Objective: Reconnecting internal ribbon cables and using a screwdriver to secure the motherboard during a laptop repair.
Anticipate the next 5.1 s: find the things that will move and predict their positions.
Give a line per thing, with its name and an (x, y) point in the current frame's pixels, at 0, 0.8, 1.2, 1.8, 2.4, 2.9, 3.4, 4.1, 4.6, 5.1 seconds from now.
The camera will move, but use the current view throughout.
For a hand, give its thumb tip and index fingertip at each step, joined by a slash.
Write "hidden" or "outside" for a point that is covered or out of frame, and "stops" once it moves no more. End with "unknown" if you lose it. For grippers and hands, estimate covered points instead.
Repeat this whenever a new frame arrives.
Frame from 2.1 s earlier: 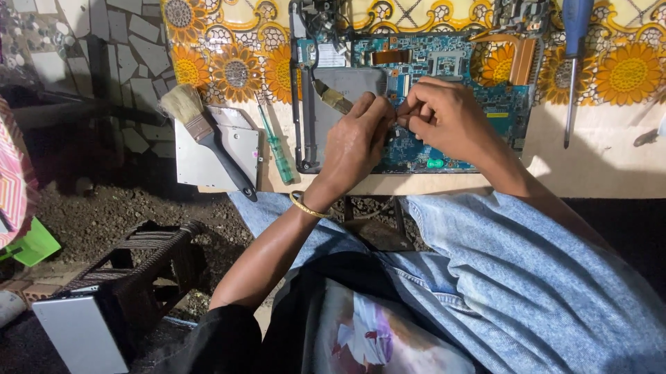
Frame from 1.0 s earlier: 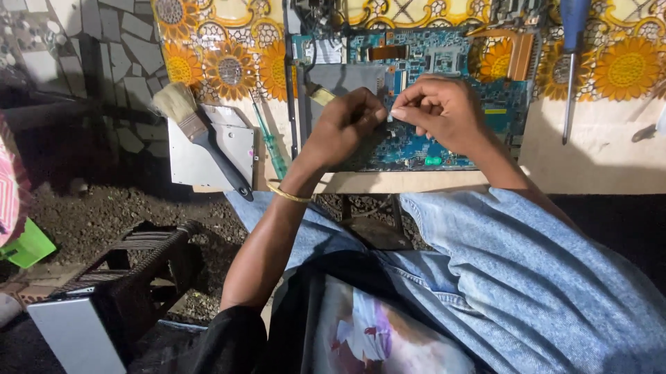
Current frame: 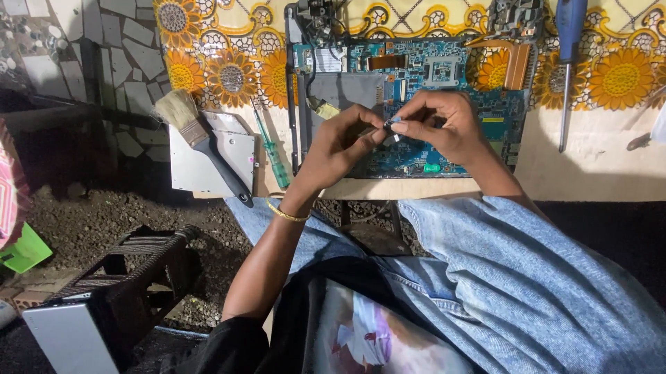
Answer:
taped ribbon cable with black lead: (328, 111) (323, 113) (323, 114) (321, 111) (324, 107) (329, 102) (345, 93) (330, 107) stops
left hand: (384, 133)/(387, 126) (380, 137)/(383, 125) (377, 136)/(380, 127) (382, 134)/(384, 124) (379, 134)/(385, 121) (383, 126)/(388, 122) (381, 122)/(385, 126) (383, 150)/(391, 137) (376, 143)/(380, 141) (356, 141)/(361, 134)

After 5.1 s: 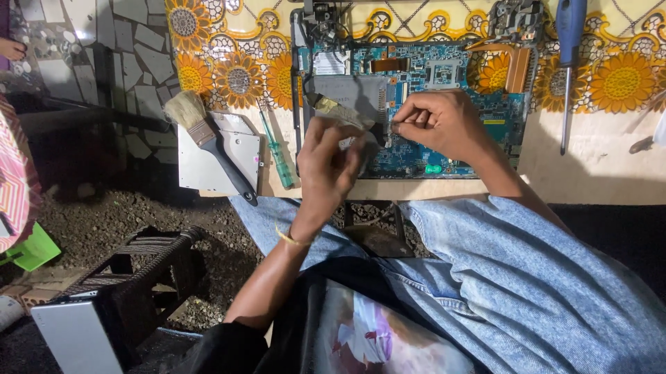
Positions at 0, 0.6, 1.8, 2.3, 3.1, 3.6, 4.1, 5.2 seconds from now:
taped ribbon cable with black lead: (332, 108) (335, 105) (341, 99) (341, 97) (348, 93) (345, 95) (350, 92) (343, 98)
left hand: (359, 140)/(364, 133) (387, 142)/(382, 142) (380, 143)/(380, 143) (380, 148)/(379, 150) stops

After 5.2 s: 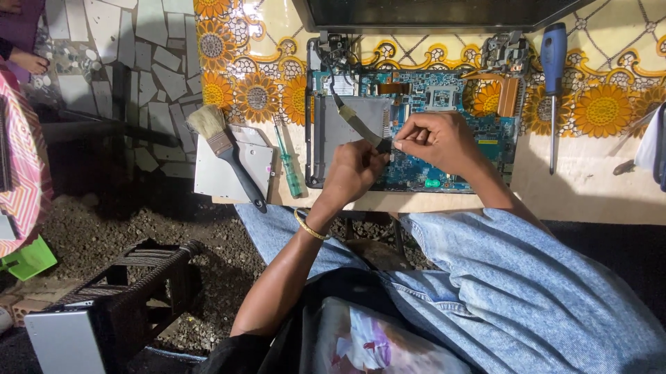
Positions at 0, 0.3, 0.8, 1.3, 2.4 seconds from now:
left hand: (383, 158)/(380, 165) (385, 158)/(382, 168) (382, 162)/(382, 165) (409, 194)/(390, 165) (392, 177)/(387, 155)
right hand: (403, 141)/(399, 137) (402, 143)/(399, 137) (413, 141)/(409, 136) (513, 163)/(524, 153) (478, 167)/(502, 140)

